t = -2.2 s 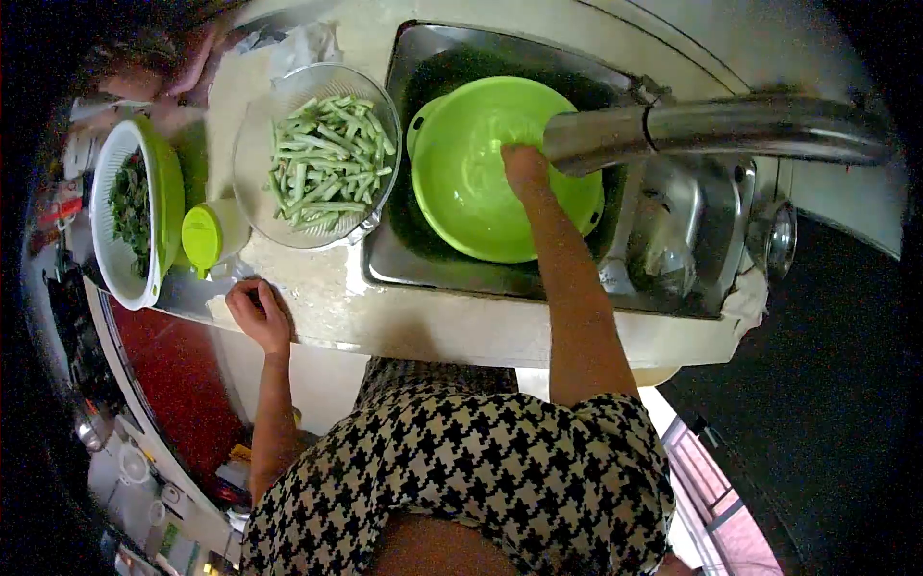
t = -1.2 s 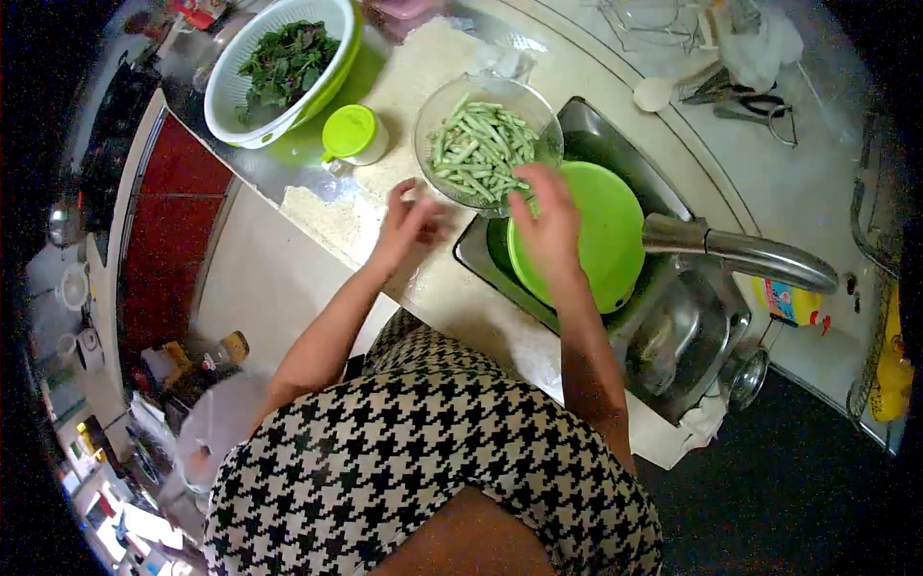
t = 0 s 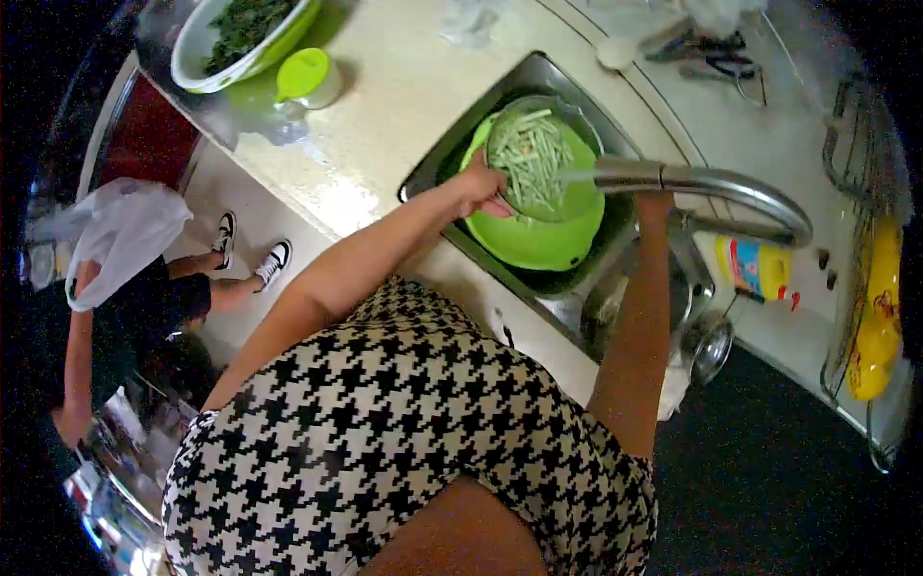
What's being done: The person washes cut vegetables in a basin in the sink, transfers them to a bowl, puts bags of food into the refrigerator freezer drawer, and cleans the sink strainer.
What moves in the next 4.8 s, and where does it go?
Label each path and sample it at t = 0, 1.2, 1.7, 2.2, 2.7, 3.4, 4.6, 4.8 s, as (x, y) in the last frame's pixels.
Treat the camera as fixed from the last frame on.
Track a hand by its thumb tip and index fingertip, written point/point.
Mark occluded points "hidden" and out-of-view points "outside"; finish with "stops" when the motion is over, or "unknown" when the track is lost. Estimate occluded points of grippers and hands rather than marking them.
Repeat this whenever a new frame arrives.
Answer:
glass bowl of cut green beans: (542, 158) (561, 162) (568, 165) (566, 159) (568, 161) (565, 157) (561, 138) (558, 140)
left hand: (505, 184)/(495, 155) (530, 183)/(523, 161) (539, 180)/(538, 178) (526, 178)/(523, 171) (536, 178)/(528, 149) (530, 170)/(515, 143) (528, 155)/(511, 129) (524, 157)/(510, 133)
right hand: (638, 183)/(651, 169) (560, 185)/(567, 160) (566, 185)/(571, 156) (550, 185)/(551, 154) (560, 181)/(568, 144) (577, 147)/(570, 140) (580, 149)/(572, 136) (582, 153)/(581, 132)

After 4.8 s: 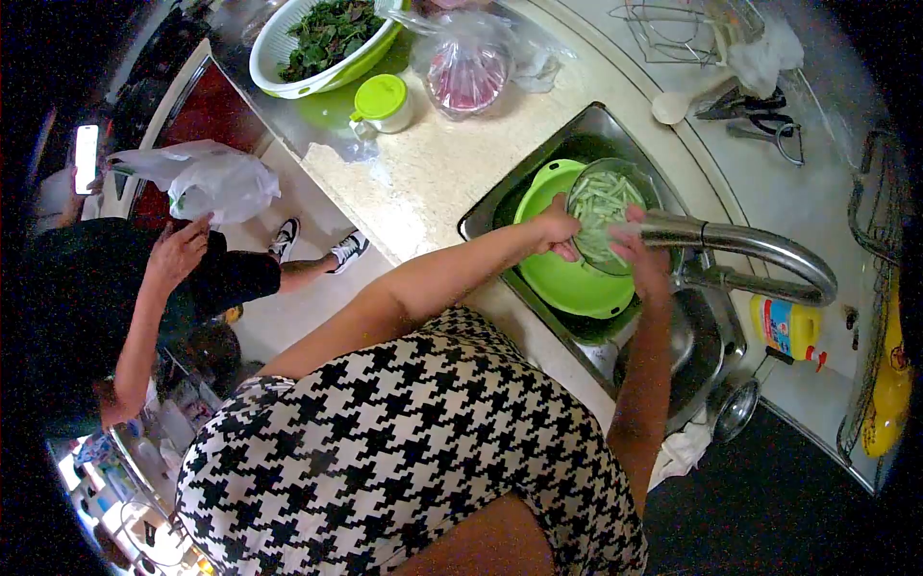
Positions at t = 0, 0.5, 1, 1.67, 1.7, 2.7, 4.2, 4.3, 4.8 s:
glass bowl of cut green beans: (613, 213) (605, 216) (602, 219) (596, 221) (595, 220) (551, 221) (483, 232) (478, 224) (396, 128)
clear tied bag of meat: (466, 68) (466, 68) (466, 68) (466, 68) (466, 68) (466, 68) (607, 162) (585, 207) (395, 316)
left hand: (578, 228)/(569, 202) (573, 231)/(565, 210) (567, 228)/(560, 222) (561, 230)/(553, 207) (565, 226)/(555, 206) (503, 240)/(506, 205) (438, 264)/(441, 236) (435, 257)/(438, 230) (384, 172)/(396, 160)
right hand: (629, 229)/(632, 208) (668, 242)/(667, 234) (688, 230)/(695, 226) (714, 236)/(726, 223) (711, 236)/(723, 222) (572, 172)/(589, 140) (660, 138)/(669, 122) (656, 190)/(666, 162) (414, 311)/(432, 283)

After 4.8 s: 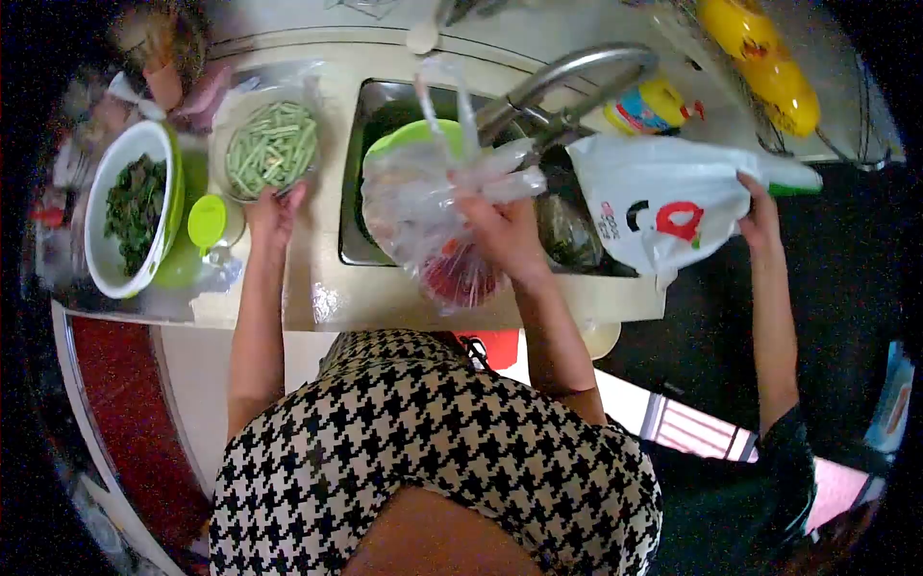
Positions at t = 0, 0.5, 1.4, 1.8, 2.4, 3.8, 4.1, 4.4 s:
glass bowl of cut green beans: (270, 147) (310, 84) stops
clear tied bag of meat: (433, 223) (517, 141) (375, 187) (371, 191) (409, 175) (428, 163) stops
white shopping bag with green handles: (663, 199) (663, 199) (663, 199) (663, 199) (663, 199) (613, 118) (602, 117) (603, 116)
left hand: (275, 185)/(280, 174) (439, 120)/(401, 106) (370, 228)/(315, 197) (369, 221)/(315, 186) (398, 217)/(363, 169) (543, 121)/(540, 122) (551, 143)/(555, 134) (548, 138)/(548, 121)
right hand: (458, 201)/(453, 185) (528, 130)/(519, 118) (384, 161)/(372, 147) (378, 180)/(366, 169) (539, 127)/(543, 119) (522, 133)/(513, 134) (514, 140)/(515, 141) (525, 143)/(529, 145)

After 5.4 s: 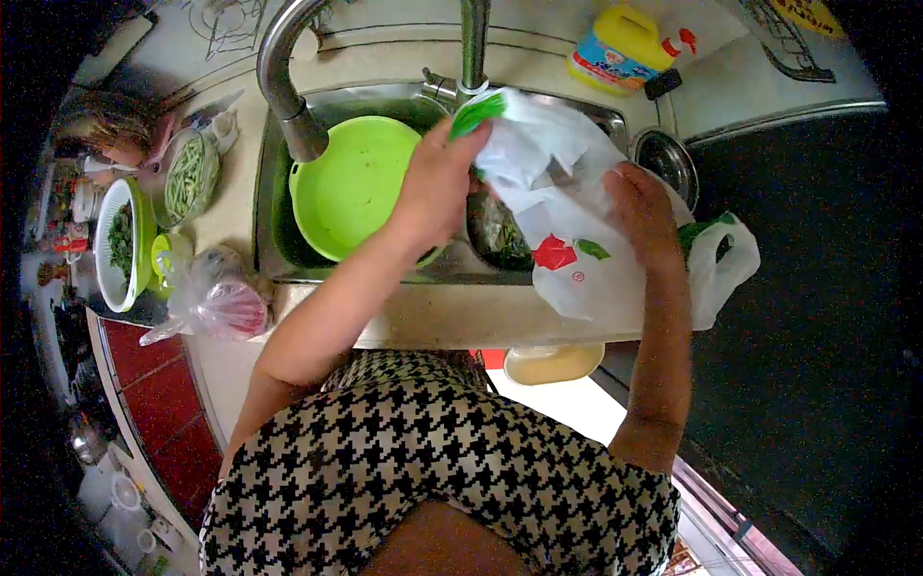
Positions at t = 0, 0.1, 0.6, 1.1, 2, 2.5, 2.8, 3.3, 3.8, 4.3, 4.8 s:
white shopping bag with green handles: (584, 209) (582, 207) (356, 363) (288, 384) (367, 393) (449, 409) (460, 389) (481, 275) (456, 217) (443, 173) (436, 198)
fish in clear plastic bag: hidden hidden (505, 293) hidden hidden hidden (558, 382) (596, 331) (604, 307) (635, 308) (500, 277)
left hand: (484, 130)/(494, 128) (480, 77)/(504, 72) (199, 307)/(219, 209) (285, 289)/(347, 267) (317, 328)/(362, 327) (426, 358)/(418, 339) (363, 283)/(376, 268) (376, 213)/(404, 208) (351, 183)/(368, 181) (365, 171)/(358, 193) (373, 206)/(423, 207)
right hand: (603, 201)/(599, 181) (605, 201)/(604, 182) (658, 290)/(652, 271) (306, 395)/(313, 313) (435, 390)/(435, 371) (485, 372)/(485, 356) (544, 382)/(536, 359) (625, 347)/(615, 314) (622, 336)/(611, 309) (647, 348)/(647, 321) (519, 305)/(522, 281)

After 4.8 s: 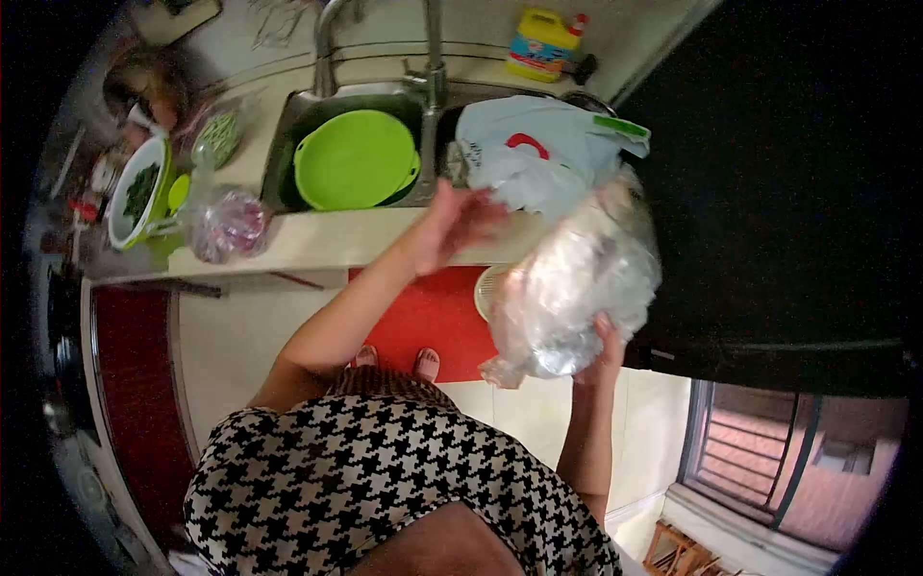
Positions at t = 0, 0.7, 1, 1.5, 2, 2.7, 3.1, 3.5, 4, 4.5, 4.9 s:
clear tied bag of meat: (228, 223) (228, 223) (330, 191) (375, 180) (382, 270) (522, 264) (507, 251) (525, 316) (556, 328) (627, 307) (609, 331)
fish in clear plastic bag: (577, 285) (165, 339) (117, 331) (169, 296) (159, 327) (418, 266) (398, 247) (347, 245) (201, 270) (228, 250) (199, 265)
left hand: (442, 180)/(496, 193) (242, 330)/(261, 297) (207, 339)/(218, 316) (233, 314)/(251, 297) (246, 311)/(268, 290) (425, 275)/(441, 274) (404, 251)/(423, 248) (373, 248)/(388, 239) (252, 274)/(254, 263) (251, 243)/(263, 262) (246, 274)/(260, 275)
right hand: (599, 319)/(597, 292) (239, 311)/(246, 277) (324, 200)/(346, 163) (359, 160)/(388, 151) (437, 241)/(459, 237) (569, 222)/(575, 228) (576, 210)/(590, 218) (569, 298)/(572, 298) (612, 319)/(617, 309) (689, 292)/(690, 285) (666, 325)/(672, 314)

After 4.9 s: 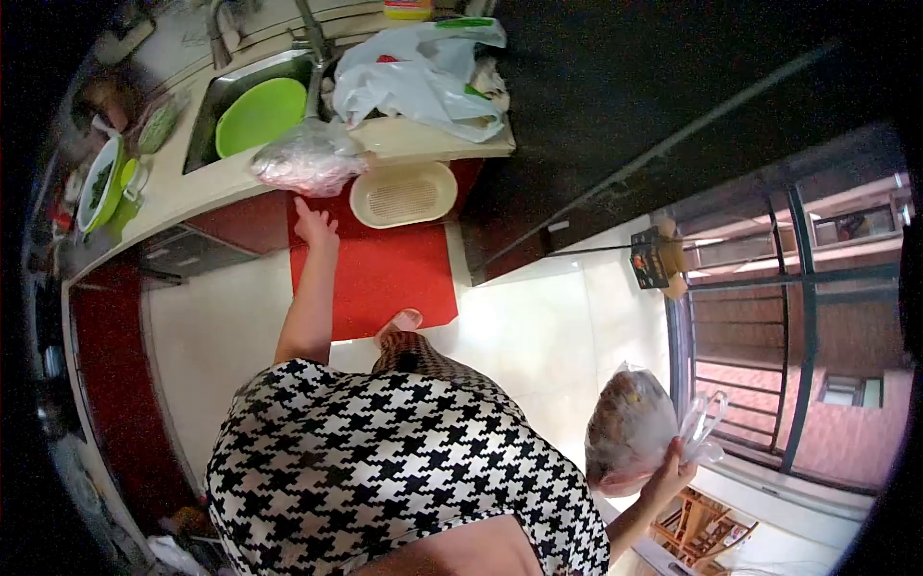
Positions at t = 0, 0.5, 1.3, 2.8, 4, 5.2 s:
clear tied bag of meat: (633, 431) (623, 434) (596, 481) (691, 449) (626, 207) (596, 232)
refrigerator door: (728, 151) (711, 115) (812, 291) (835, 361) stops
white refrigerator drawer: hidden hidden (647, 161) (633, 259) (629, 241) (647, 228)
left hand: (299, 197)/(309, 207) (626, 207)/(592, 158) (640, 384)/(650, 351) (595, 311)/(608, 290) (596, 318)/(606, 308) (597, 315)/(603, 306)
right hand: (675, 442)/(681, 435) (664, 450)/(672, 444) (626, 501)/(623, 501) (729, 502)/(757, 497) (646, 171)/(650, 166) (573, 240)/(583, 226)

